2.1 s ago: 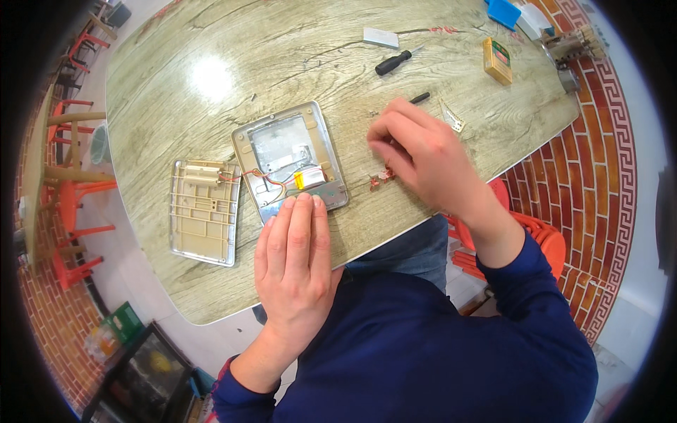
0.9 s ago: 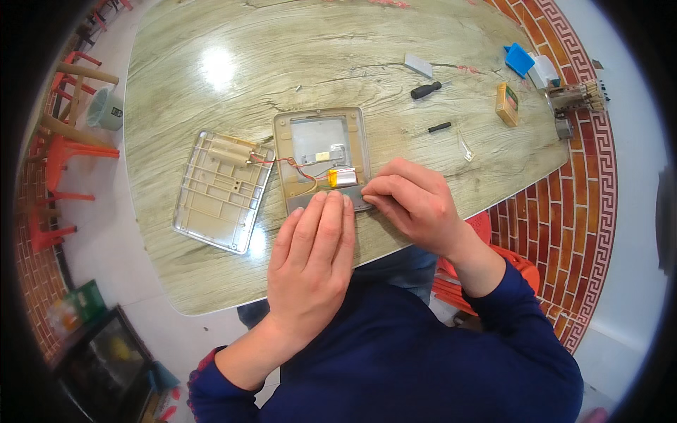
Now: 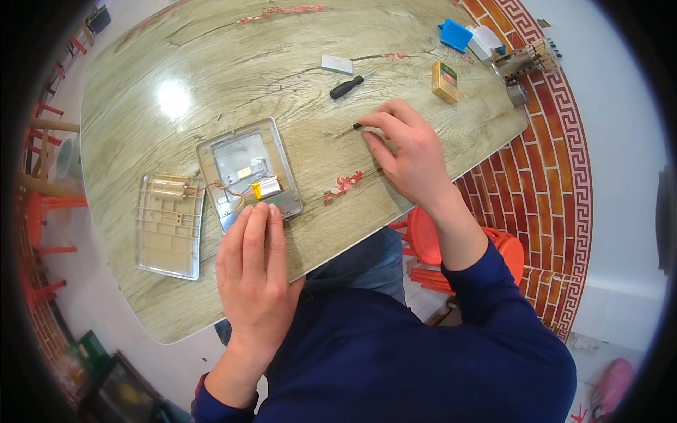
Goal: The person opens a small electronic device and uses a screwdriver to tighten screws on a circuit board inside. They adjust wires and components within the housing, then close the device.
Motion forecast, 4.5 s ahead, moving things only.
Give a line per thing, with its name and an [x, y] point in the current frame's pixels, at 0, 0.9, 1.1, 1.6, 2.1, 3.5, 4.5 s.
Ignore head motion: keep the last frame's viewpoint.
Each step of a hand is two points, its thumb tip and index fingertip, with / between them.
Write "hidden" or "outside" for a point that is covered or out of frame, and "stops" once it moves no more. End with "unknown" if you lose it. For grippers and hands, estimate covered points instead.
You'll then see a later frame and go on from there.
thin black precision screwdriver: [358, 126] [363, 175] [394, 132] [389, 116] [362, 132] [289, 167] [312, 175]
right hand: [368, 136]/[366, 125] [339, 185]/[327, 163] [369, 132]/[356, 128] [360, 110]/[355, 108] [341, 131]/[344, 128] [303, 200]/[301, 194] [309, 204]/[304, 198]

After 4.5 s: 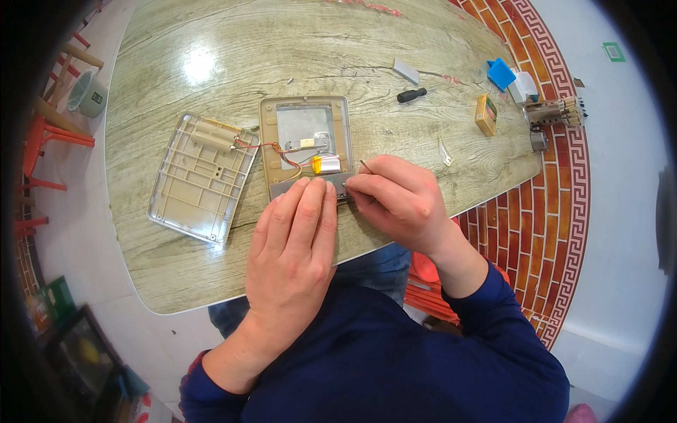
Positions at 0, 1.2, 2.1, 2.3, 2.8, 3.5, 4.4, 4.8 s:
thin black precision screwdriver: [367, 167] [363, 179] [416, 176] [406, 175] [397, 178] [379, 181] [380, 173] [382, 168]
right hand: [354, 195]/[355, 187] [356, 201]/[352, 188] [396, 196]/[390, 155] [394, 196]/[389, 165] [373, 185]/[371, 170] [359, 185]/[358, 175] [362, 179]/[356, 170] [364, 172]/[360, 166]

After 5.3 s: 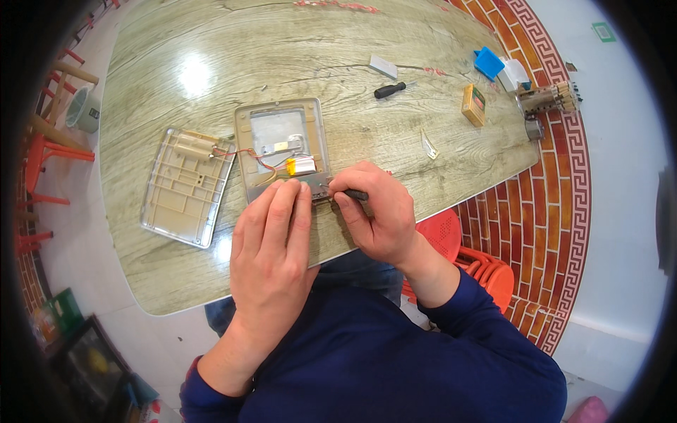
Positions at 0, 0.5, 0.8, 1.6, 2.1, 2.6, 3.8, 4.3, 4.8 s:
thin black precision screwdriver: [353, 195] [354, 194] [357, 185] [332, 179] [346, 182] [382, 167] [348, 209] stops
left hand: [295, 240]/[302, 190] [295, 239]/[303, 189] [295, 235]/[303, 190] [299, 233]/[304, 188] [297, 245]/[307, 185] [296, 240]/[303, 187] [292, 262]/[296, 193] stops
right hand: [329, 194]/[335, 184] [330, 193]/[334, 184] [326, 186]/[352, 188] [319, 176]/[365, 182] [316, 179]/[357, 184] [345, 158]/[353, 164] [330, 208]/[325, 198] stops

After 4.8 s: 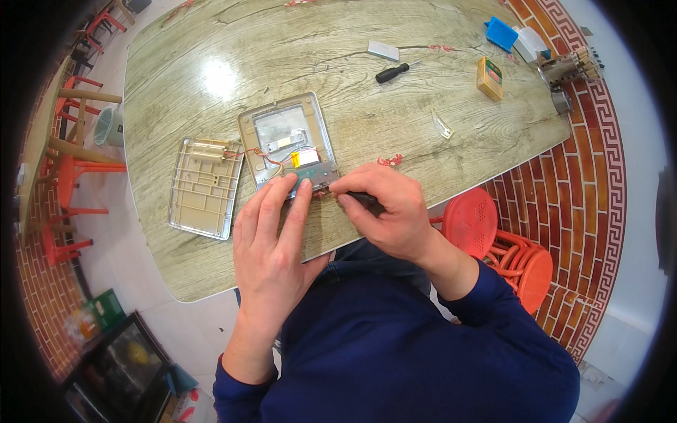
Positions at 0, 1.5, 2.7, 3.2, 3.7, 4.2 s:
thin black precision screwdriver: [361, 198] [363, 200] [364, 203] [367, 201] [355, 207] [336, 165]
left hand: [317, 251]/[308, 184] [317, 252]/[308, 183] [316, 251]/[308, 183] [315, 252]/[307, 179] [313, 238]/[281, 194] [301, 232]/[292, 218]

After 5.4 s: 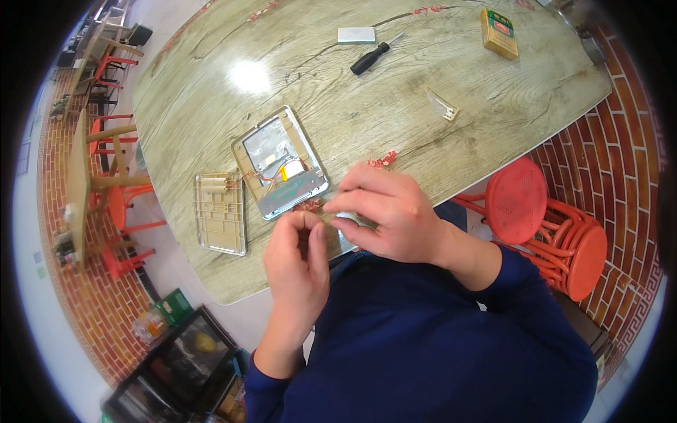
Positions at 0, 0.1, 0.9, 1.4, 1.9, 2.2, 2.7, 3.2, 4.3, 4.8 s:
thin black precision screwdriver: hidden hidden hidden [376, 187] [377, 188] [358, 204] [284, 176] [285, 174] [325, 202] [317, 199]
open device housing with circuit board and battery: [279, 163] [279, 163] [279, 163] [279, 163] [269, 163] [261, 168] [239, 177] stops
left hand: [322, 220]/[318, 224] [325, 229]/[326, 233] [315, 238]/[318, 239] [276, 227]/[260, 206] [282, 218]/[266, 200] [282, 214]/[265, 197] stops
right hand: [336, 217]/[335, 208] [337, 229]/[335, 220] [337, 229]/[347, 220] [350, 201]/[347, 190] [361, 198]/[352, 192] [335, 199]/[323, 194] [294, 203]/[287, 199] [311, 198]/[290, 197] [301, 201]/[286, 193] [298, 199]/[293, 194]

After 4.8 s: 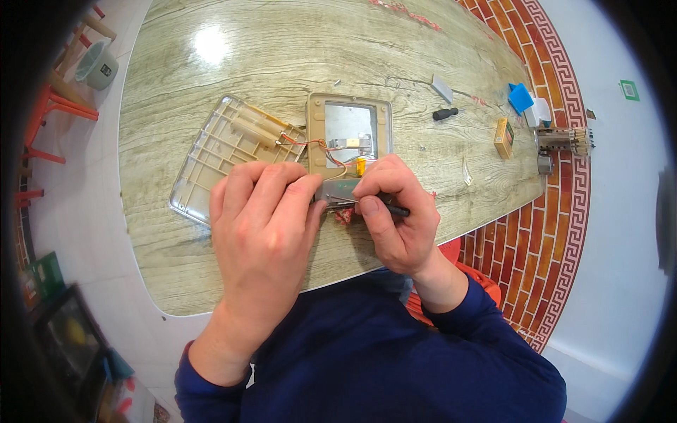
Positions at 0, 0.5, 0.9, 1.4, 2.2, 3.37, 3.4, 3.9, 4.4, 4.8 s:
thin black precision screwdriver: [387, 208] [384, 209] [370, 197] [329, 182] hidden hidden hidden hidden [424, 138] [441, 131]
right hand: [353, 200]/[355, 192] [347, 202]/[351, 192] [347, 198]/[352, 184] [335, 193]/[361, 183] [321, 166]/[365, 173] [318, 166]/[351, 161] [318, 166]/[350, 161] [328, 180]/[349, 166] [433, 146]/[420, 134] [437, 149]/[425, 147]

